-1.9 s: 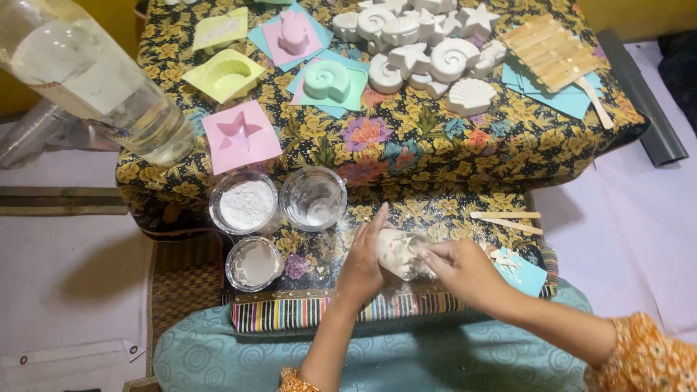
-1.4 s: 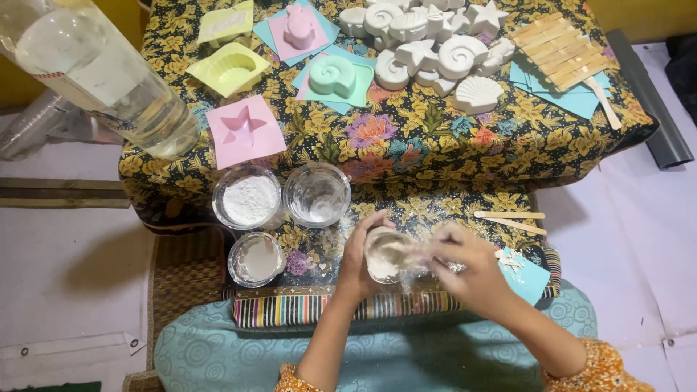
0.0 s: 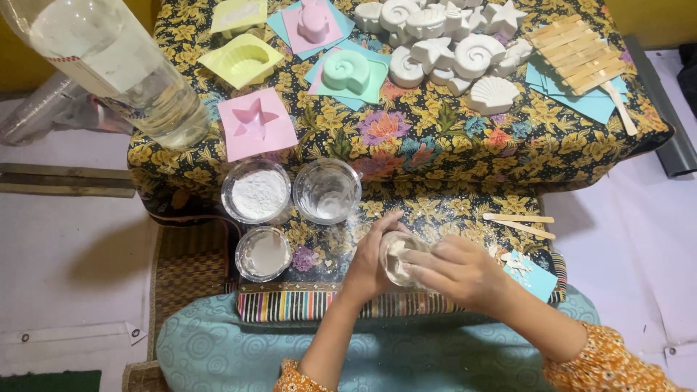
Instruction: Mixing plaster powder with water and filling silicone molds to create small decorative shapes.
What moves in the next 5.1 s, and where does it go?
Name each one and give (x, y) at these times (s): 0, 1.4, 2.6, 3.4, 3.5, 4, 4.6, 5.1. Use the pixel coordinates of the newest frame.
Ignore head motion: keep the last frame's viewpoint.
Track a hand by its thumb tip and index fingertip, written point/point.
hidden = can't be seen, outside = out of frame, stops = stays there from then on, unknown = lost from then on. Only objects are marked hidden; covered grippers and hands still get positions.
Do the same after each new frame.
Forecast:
small plastic mixing cup: (403, 259) (391, 254) hidden (409, 230) stops
wooden stirring stick: hidden (411, 249) hidden hidden hidden hidden hidden (416, 229)
clear plastic water bottle: (118, 68) (118, 68) (104, 57) (565, 270) (541, 281) (476, 306) (461, 302) (500, 282)
white bottle cap: hidden hidden outside (630, 200) (578, 218) (490, 260) (407, 260) (352, 274)
left hand: (420, 275)/(404, 210) (415, 258)/(388, 222) (369, 226)/(345, 198) (399, 284)/(398, 249) (452, 309)/(452, 232) (538, 289)/(508, 235) (437, 250)/(450, 231) (347, 266)/(369, 272)
right hand: (412, 270)/(410, 269) (436, 283)/(443, 285) (110, 116)/(121, 30) (539, 333)/(567, 250) (527, 358)/(549, 243) (452, 349)/(483, 257) (445, 350)/(469, 270) (497, 332)/(511, 255)

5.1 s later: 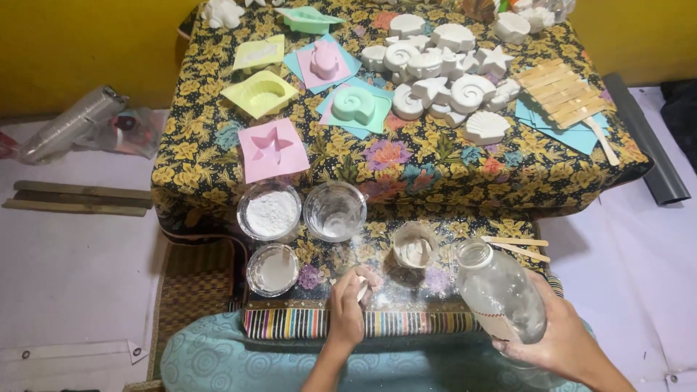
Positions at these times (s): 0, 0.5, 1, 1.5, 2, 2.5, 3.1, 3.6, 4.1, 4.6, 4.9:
clear plastic water bottle: (501, 299) (495, 287) (492, 285) (492, 279) (497, 285) (451, 331) (434, 329) (239, 223) (114, 90) (151, 84) (152, 88)
white bottle cap: (360, 289) (343, 284) (339, 283) (342, 279) (355, 266) (410, 291) (432, 277) (141, 153) outside outside (82, 3)
left hand: (356, 281)/(376, 287) (338, 280)/(356, 278) (339, 281)/(358, 280) (345, 281)/(360, 274) (375, 284)/(362, 262) (428, 310)/(432, 270) (425, 386)/(395, 234) (324, 285)/(256, 231) (198, 135)/(99, 103) (216, 127)/(130, 90) (182, 221)/(137, 219)
right hand: (500, 348)/(510, 274) (502, 338)/(506, 260) (504, 332)/(506, 255) (508, 325)/(499, 251) (501, 340)/(501, 255) (451, 380)/(453, 290) (418, 374)/(435, 277) (370, 355)/(387, 235) (457, 340)/(465, 301) (441, 292)/(457, 253) (431, 259)/(428, 245)

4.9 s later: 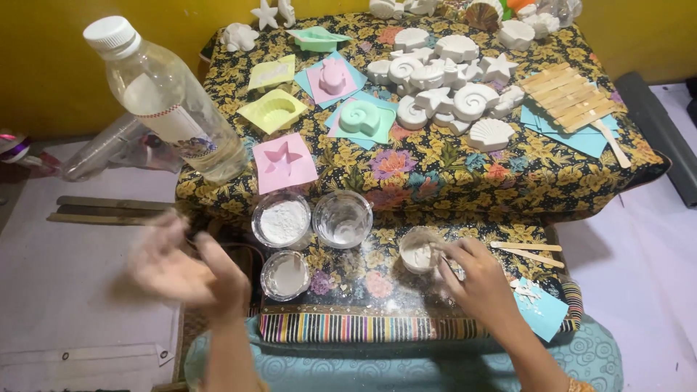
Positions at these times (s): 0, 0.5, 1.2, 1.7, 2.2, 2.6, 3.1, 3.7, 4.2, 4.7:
small plastic mixing cup: (420, 250) (426, 263) (428, 265) (426, 269) (433, 271) (433, 269) (429, 265) (432, 264) stops
wooden stirring stick: (433, 248) hidden hidden hidden (442, 267) (442, 275) (443, 270) (443, 264) (439, 268) hidden
left hand: (200, 231)/(160, 230) (445, 289)/(418, 243) (437, 286)/(424, 249) (447, 292)/(421, 248) (438, 292)/(420, 244) (452, 292)/(427, 235) (434, 292)/(420, 226) (435, 291)/(422, 230) (425, 295)/(425, 228) (422, 293)/(426, 227)
right hand: (443, 264)/(439, 250) (465, 268)/(455, 255) (454, 276)/(446, 273) (456, 286)/(440, 281) (466, 303)/(464, 280) (472, 291)/(452, 275) (453, 266)/(442, 265) (466, 265)/(460, 262) (467, 268)/(457, 268) (455, 264)/(445, 261)

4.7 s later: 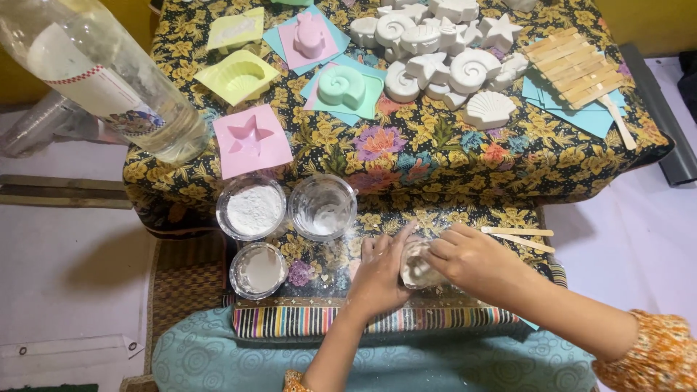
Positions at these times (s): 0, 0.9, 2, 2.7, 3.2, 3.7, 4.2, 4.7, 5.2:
wooden stirring stick: hidden hidden hidden (429, 260) (428, 260) (428, 261) (433, 266) stops
left hand: (406, 288)/(412, 217) (406, 290)/(408, 217) (406, 290)/(407, 215) (428, 282)/(407, 216) (405, 290)/(412, 219) (407, 291)/(412, 217) (415, 289)/(412, 216) (410, 292)/(411, 216) (408, 291)/(411, 211)
right hand: (442, 258)/(432, 254) (435, 266)/(430, 264) (436, 258)/(423, 254) (452, 275)/(447, 265) (446, 259)/(432, 257) (454, 257)/(442, 258) (433, 259)/(428, 262) (463, 261)/(453, 268) (435, 273)/(424, 271)

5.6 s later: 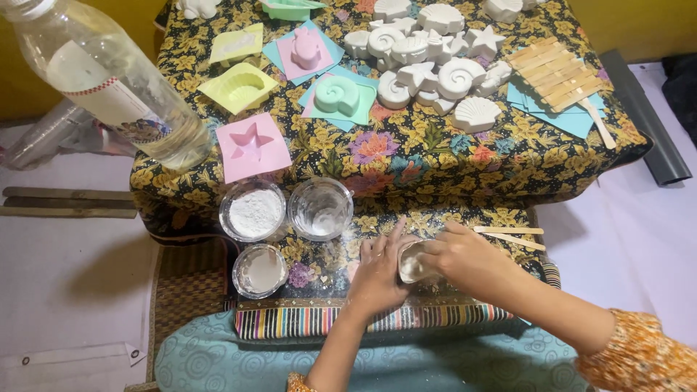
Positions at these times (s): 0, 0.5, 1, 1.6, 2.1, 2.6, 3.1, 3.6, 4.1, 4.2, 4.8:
small plastic mixing cup: (416, 261) (418, 260) (408, 251) (402, 255) (406, 257) (411, 259) (369, 276) (388, 285) (393, 269) (396, 269) (402, 268)
wooden stirring stick: (424, 255) (422, 252) (386, 275) (386, 275) (386, 275) (386, 275) (386, 275) (411, 298) (405, 280) (411, 274) (424, 260)
yellow shell silicone mold: (239, 87) (239, 87) (239, 87) (239, 87) (242, 90) (368, 95) (440, 251) (416, 256) stops
left hand: (403, 288)/(405, 213) (405, 290)/(403, 216) (416, 283)/(380, 212) (416, 281)/(385, 231) (407, 271)/(387, 228) (428, 285)/(404, 238) (396, 286)/(372, 254) (412, 297)/(381, 250) (406, 271)/(384, 233) (415, 271)/(386, 229) (412, 287)/(397, 222)
right hand: (437, 257)/(427, 262) (446, 245)/(438, 249) (458, 255)/(440, 242) (273, 121)/(290, 124) (270, 86)/(284, 97) (411, 83)/(408, 84) (472, 253)/(467, 247) (426, 298)/(417, 270) (439, 280)/(428, 270) (446, 284)/(436, 279) (428, 276)/(427, 275)

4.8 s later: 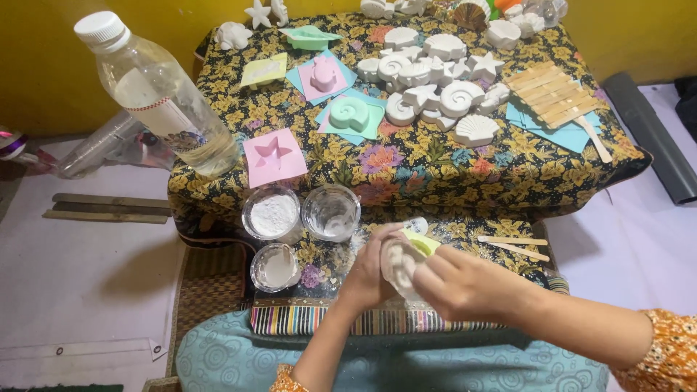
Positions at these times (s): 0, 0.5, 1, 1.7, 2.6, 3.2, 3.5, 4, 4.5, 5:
small plastic mixing cup: (403, 268) (411, 245) (405, 238) (360, 263) (367, 258) (365, 260) (366, 259) (366, 259) (369, 277) (373, 288)
wooden stirring stick: (421, 256) (430, 249) (426, 248) (437, 236) (421, 245) (422, 246) (422, 244) (425, 244) (420, 261) (375, 271)
left hand: (413, 287)/(399, 225) (395, 245)/(400, 211) (399, 255)/(392, 215) (387, 279)/(352, 245) (388, 275)/(354, 244) (386, 275)/(356, 245) (386, 275)/(354, 245) (386, 274)/(355, 245) (389, 269)/(358, 249) (399, 279)/(370, 257)
right hand: (425, 273)/(424, 272) (438, 260)/(431, 256) (434, 252)/(422, 251) (461, 239)/(450, 244) (450, 251)/(439, 249) (452, 255)/(440, 249) (450, 259)/(448, 249) (457, 258)/(448, 247) (461, 276)/(450, 266) (397, 301)/(382, 274)

